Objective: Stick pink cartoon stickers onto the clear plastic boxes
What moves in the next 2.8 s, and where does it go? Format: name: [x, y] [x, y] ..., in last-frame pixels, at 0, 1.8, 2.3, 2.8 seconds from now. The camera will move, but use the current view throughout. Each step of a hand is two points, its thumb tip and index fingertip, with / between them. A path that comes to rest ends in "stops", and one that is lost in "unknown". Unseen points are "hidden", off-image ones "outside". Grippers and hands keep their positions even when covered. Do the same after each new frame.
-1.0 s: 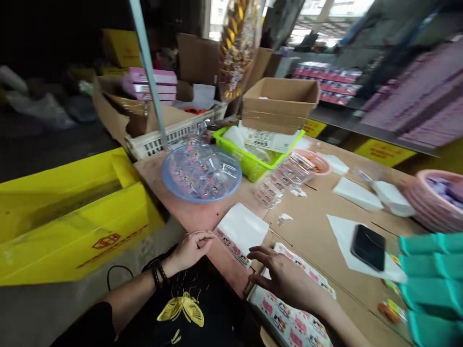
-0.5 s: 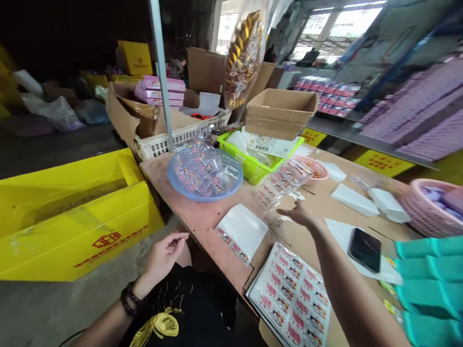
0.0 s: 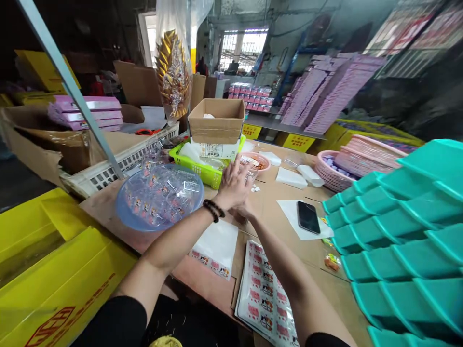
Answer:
round blue plastic basket: [160, 197] [175, 219] hidden hidden
pile of stickered clear boxes: [159, 192] [172, 214] hidden hidden
row of stickered clear boxes: [245, 173] hidden [213, 257] hidden
left hand: [248, 180]/[250, 164] [111, 210]/[116, 185] outside outside
right hand: [229, 205]/[233, 195] [232, 253]/[232, 251] unknown

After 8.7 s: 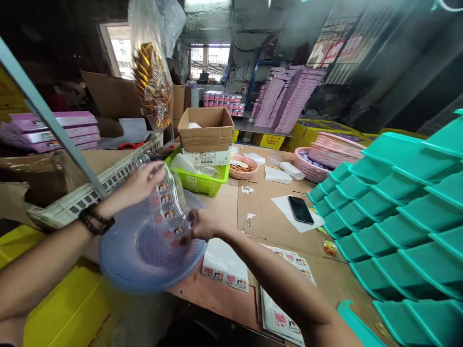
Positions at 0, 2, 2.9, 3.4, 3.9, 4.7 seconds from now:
round blue plastic basket: [153, 246] hidden outside outside [241, 268] [88, 235]
left hand: [164, 171]/[164, 164] outside outside outside [120, 320]/[121, 287] outside

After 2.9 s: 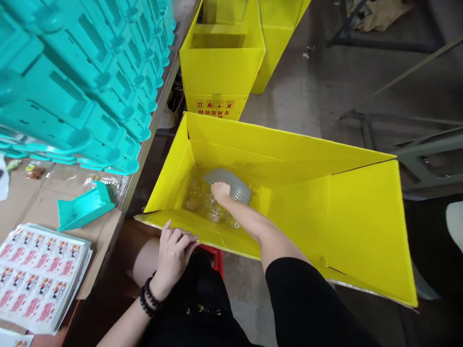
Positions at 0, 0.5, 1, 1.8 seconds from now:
round blue plastic basket: [229, 188] [141, 266] hidden hidden
left hand: [195, 239]/[197, 238] [189, 249]/[184, 223] outside unknown

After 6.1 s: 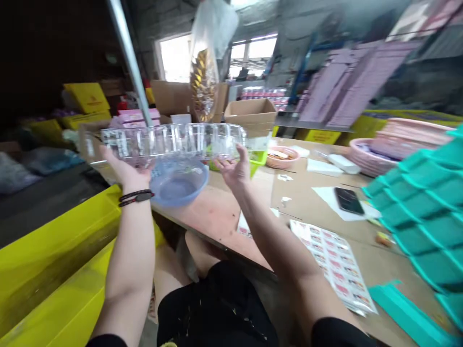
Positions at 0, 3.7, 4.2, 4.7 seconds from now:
stack of plain clear plastic boxes: [174, 143] hidden hidden [285, 174]
stack of plain clear plastic boxes: hidden [60, 285] [22, 243] [209, 163]
left hand: [101, 148]/[123, 141] [25, 305]/[19, 320] outside [200, 176]/[185, 160]

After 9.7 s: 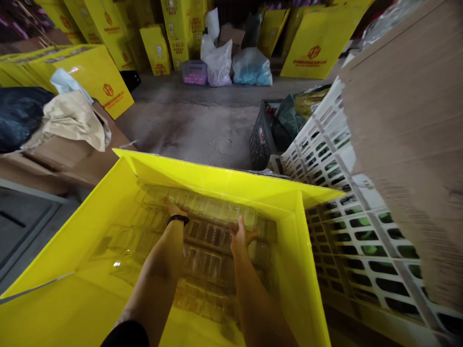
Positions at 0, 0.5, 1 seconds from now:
stack of plain clear plastic boxes: [206, 209] [212, 212] [183, 212]
right hand: [240, 216]/[252, 223] [247, 220]/[260, 226] [250, 228]/[270, 233]

